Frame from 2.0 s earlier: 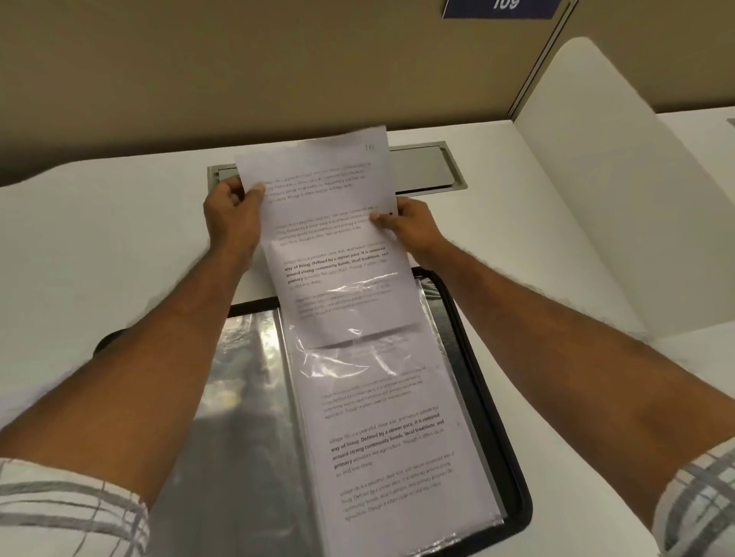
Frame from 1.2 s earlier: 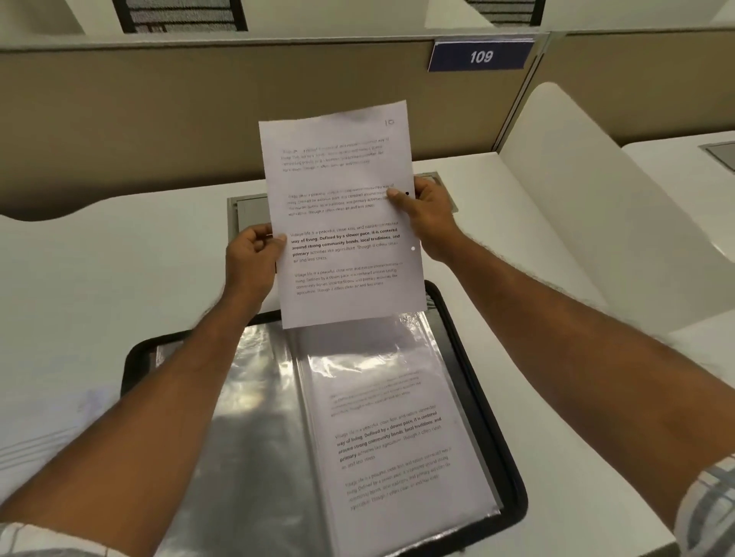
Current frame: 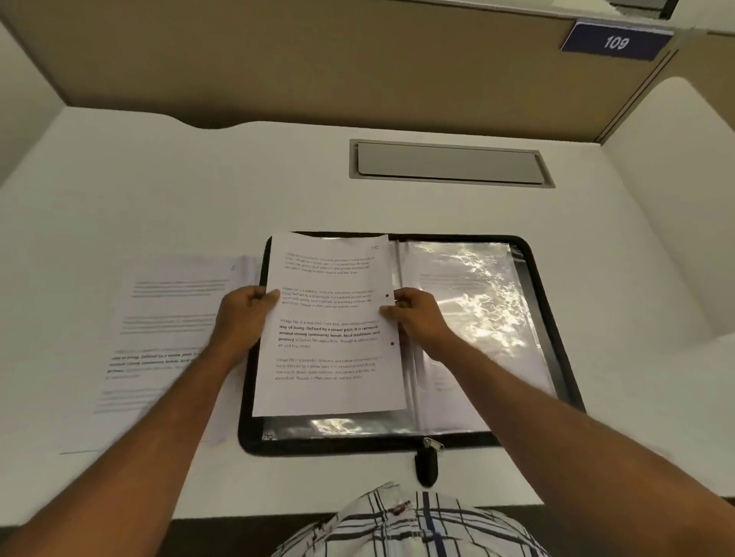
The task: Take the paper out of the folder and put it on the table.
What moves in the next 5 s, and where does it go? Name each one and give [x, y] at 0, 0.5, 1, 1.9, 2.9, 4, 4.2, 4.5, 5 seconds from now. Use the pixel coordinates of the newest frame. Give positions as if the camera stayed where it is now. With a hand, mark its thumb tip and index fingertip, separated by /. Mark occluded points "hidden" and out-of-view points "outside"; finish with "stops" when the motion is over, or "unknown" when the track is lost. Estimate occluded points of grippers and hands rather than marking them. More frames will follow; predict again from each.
printed paper sheet numbered 10: [328, 320] [228, 335] [185, 345] [172, 343] stops
left hand: [277, 291]/[280, 295] [162, 303]/[166, 303] [109, 321]/[103, 316] [207, 307]/[193, 293] [424, 310]/[412, 280] [451, 275]/[441, 264] [450, 273]/[445, 271] [452, 264]/[447, 262] [444, 258]/[437, 244]
right hand: [382, 312]/[383, 303] [286, 325]/[284, 326] [230, 330]/[239, 326] [294, 317]/[303, 310] [458, 319]/[471, 307] [486, 257]/[488, 252] [486, 243]/[478, 234] [504, 235]/[495, 229] [495, 254]/[480, 270]

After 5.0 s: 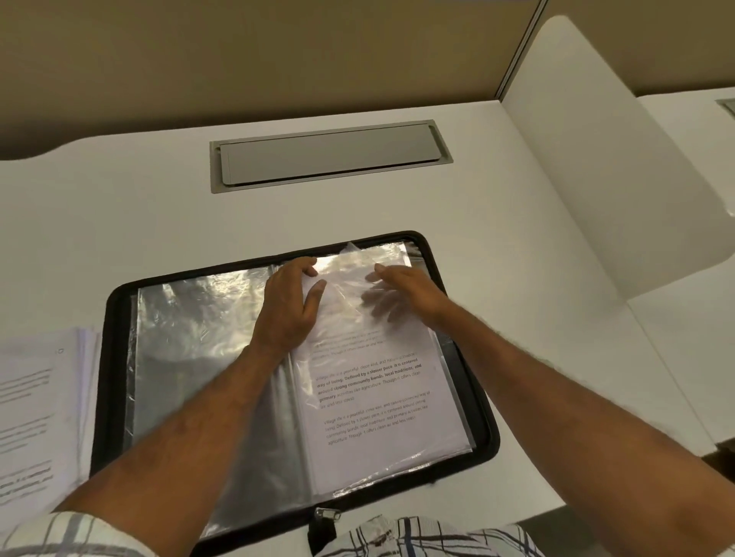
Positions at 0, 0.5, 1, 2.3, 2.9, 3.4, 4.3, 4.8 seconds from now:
clear plastic sleeve: [362, 362] [291, 370] [189, 415] [223, 396] stops
left hand: [320, 283]/[314, 264] [272, 286]/[257, 273] [161, 317]/[176, 321] [286, 334]/[266, 294] [328, 320]/[311, 280] [329, 305]/[309, 266] [344, 273]/[336, 271] [361, 275]/[352, 281]
right hand: [377, 267]/[369, 284] [348, 259]/[288, 292] [196, 326]/[180, 346] [332, 333]/[358, 292] [372, 310]/[386, 284] [388, 267]/[403, 239] [398, 263]/[399, 251] [402, 251]/[401, 248]

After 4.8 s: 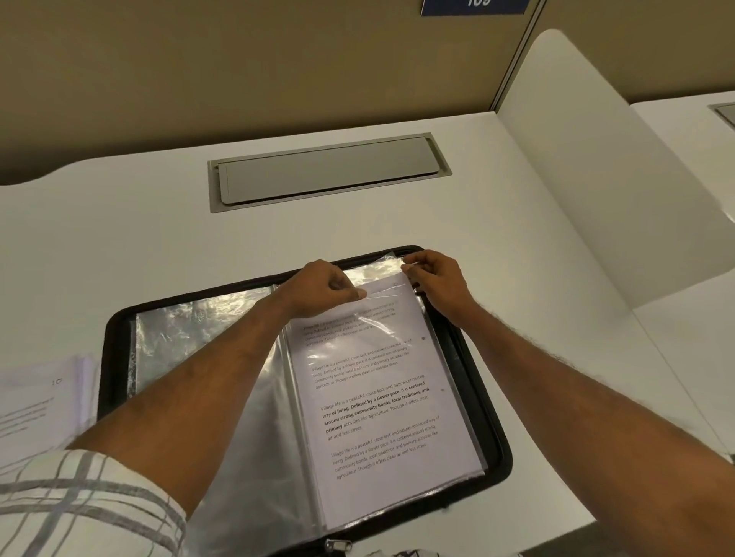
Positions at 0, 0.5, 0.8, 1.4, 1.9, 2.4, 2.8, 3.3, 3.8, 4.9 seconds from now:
printed paper sheet numbered 8: [377, 395] [354, 327] [347, 304] [339, 226] [326, 151] [308, 255] [262, 347] [147, 434] [34, 514] outside
left hand: [364, 293]/[355, 299] [342, 242]/[333, 244] [331, 232]/[323, 217] [290, 231]/[291, 226] [270, 158]/[271, 150] [252, 246]/[251, 238] [187, 321]/[193, 319] [55, 422]/[61, 413] outside outside
right hand: [405, 267]/[403, 264] [381, 239]/[385, 248] [368, 240]/[368, 240] [376, 181]/[376, 183] [376, 156]/[374, 155] [358, 247]/[360, 238] [314, 328]/[309, 316] [228, 393]/[232, 390] [116, 456]/[123, 455] [57, 476]/[83, 446]

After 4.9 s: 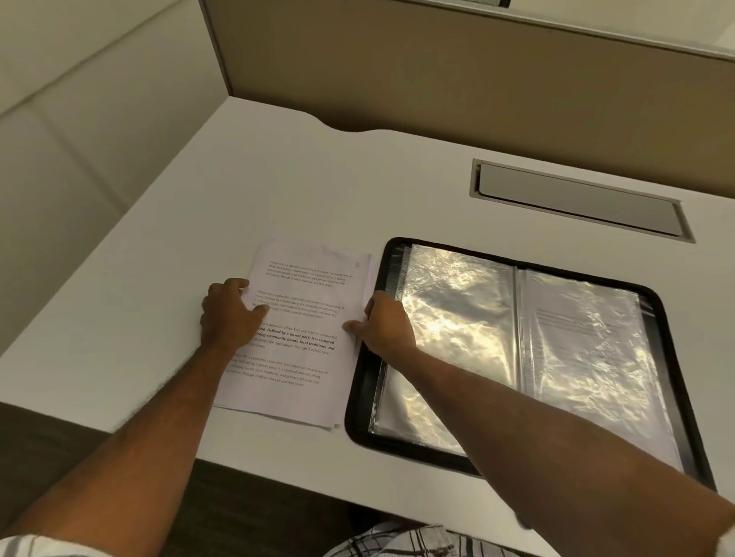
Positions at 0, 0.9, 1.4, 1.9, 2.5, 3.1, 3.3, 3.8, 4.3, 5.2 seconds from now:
printed paper sheet numbered 8: [299, 330] [253, 306] stops
clear plastic sleeve: [591, 368] [591, 368] [591, 368] [595, 387] [564, 376] [460, 354] [465, 354] [501, 330] stops
left hand: [267, 307]/[245, 285] [454, 328]/[450, 302] [545, 355]/[543, 322] [595, 356]/[583, 324] [548, 311]/[547, 316] [407, 297]/[403, 301] [408, 301]/[404, 293] [513, 314]/[503, 291] [563, 328]/[560, 293] [566, 301]/[561, 296]
right hand: [345, 324]/[366, 313] [517, 356]/[534, 351] [604, 370]/[666, 366] [605, 359]/[630, 337] [587, 334]/[575, 306] [545, 349]/[557, 330] [551, 353]/[563, 334] [589, 344]/[611, 329] [601, 343]/[611, 334] [622, 310]/[639, 294]

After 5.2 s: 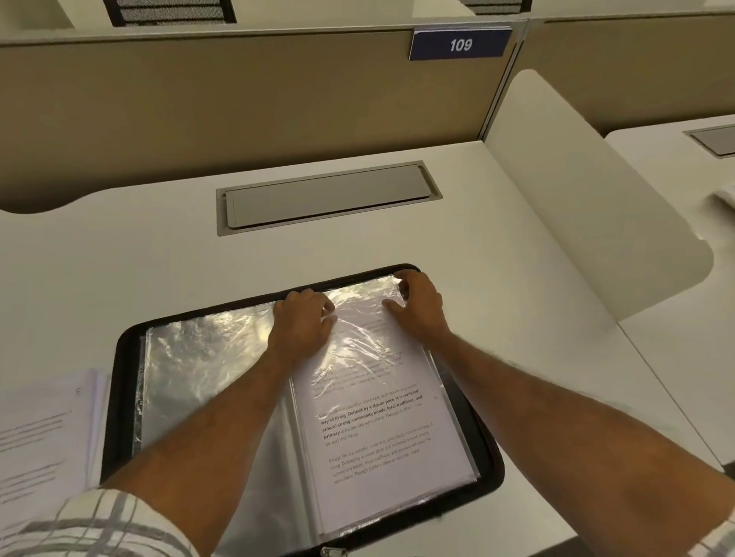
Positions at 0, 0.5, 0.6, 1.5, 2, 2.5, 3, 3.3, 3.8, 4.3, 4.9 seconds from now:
printed paper sheet numbered 6: [373, 402] [373, 402] [373, 402] [373, 402] [373, 402] [372, 397] [359, 354] [352, 333] [336, 287] [329, 203] [334, 216]
left hand: [333, 316]/[330, 311] [333, 320]/[330, 320] [333, 323]/[330, 321] [327, 283]/[319, 267] [341, 297]/[337, 285] [336, 306]/[335, 305] [305, 271]/[295, 260] [295, 268]/[278, 254] [277, 238]/[260, 226] [283, 221]/[281, 218] [275, 220]/[273, 213]
right hand: [384, 301]/[394, 277] [354, 290]/[349, 285] [359, 296]/[355, 290] [364, 288]/[358, 281] [362, 281]/[357, 284] [366, 303]/[368, 301] [353, 267]/[356, 265] [353, 243]/[357, 239] [364, 256]/[367, 255] [369, 192]/[369, 191] [380, 189]/[379, 192]

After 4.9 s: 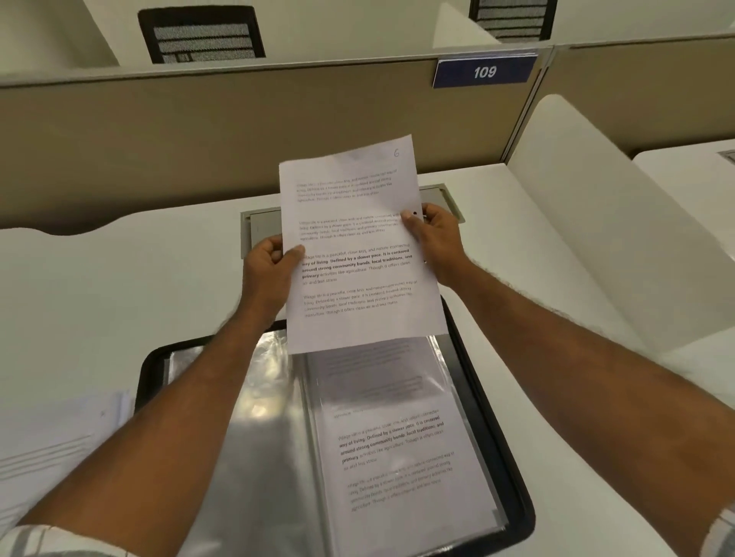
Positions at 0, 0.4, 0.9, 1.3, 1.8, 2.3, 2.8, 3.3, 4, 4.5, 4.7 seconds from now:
printed paper sheet numbered 6: [358, 247] [330, 316] [234, 428] [120, 508] outside outside outside stops
clear plastic sleeve: [394, 431] [394, 431] [394, 431] [394, 431] [394, 431] [394, 431] [394, 431] [394, 431] [394, 431] [385, 443] [353, 453]
left hand: [299, 248]/[297, 241] [267, 295]/[271, 291] [169, 401]/[173, 389] [50, 480]/[55, 466] outside outside outside [179, 463]/[153, 432] [369, 449]/[351, 394] [381, 433]/[364, 398] [363, 388]/[362, 385]
right hand: [404, 217]/[403, 220] [381, 273]/[381, 278] [306, 384]/[305, 380] [213, 468]/[211, 461] [135, 508]/[144, 499] [76, 534]/[94, 528] [91, 499]/[117, 496] [224, 470]/[250, 419] [390, 430]/[451, 379] [381, 426]/[393, 377] [360, 427]/[370, 363]

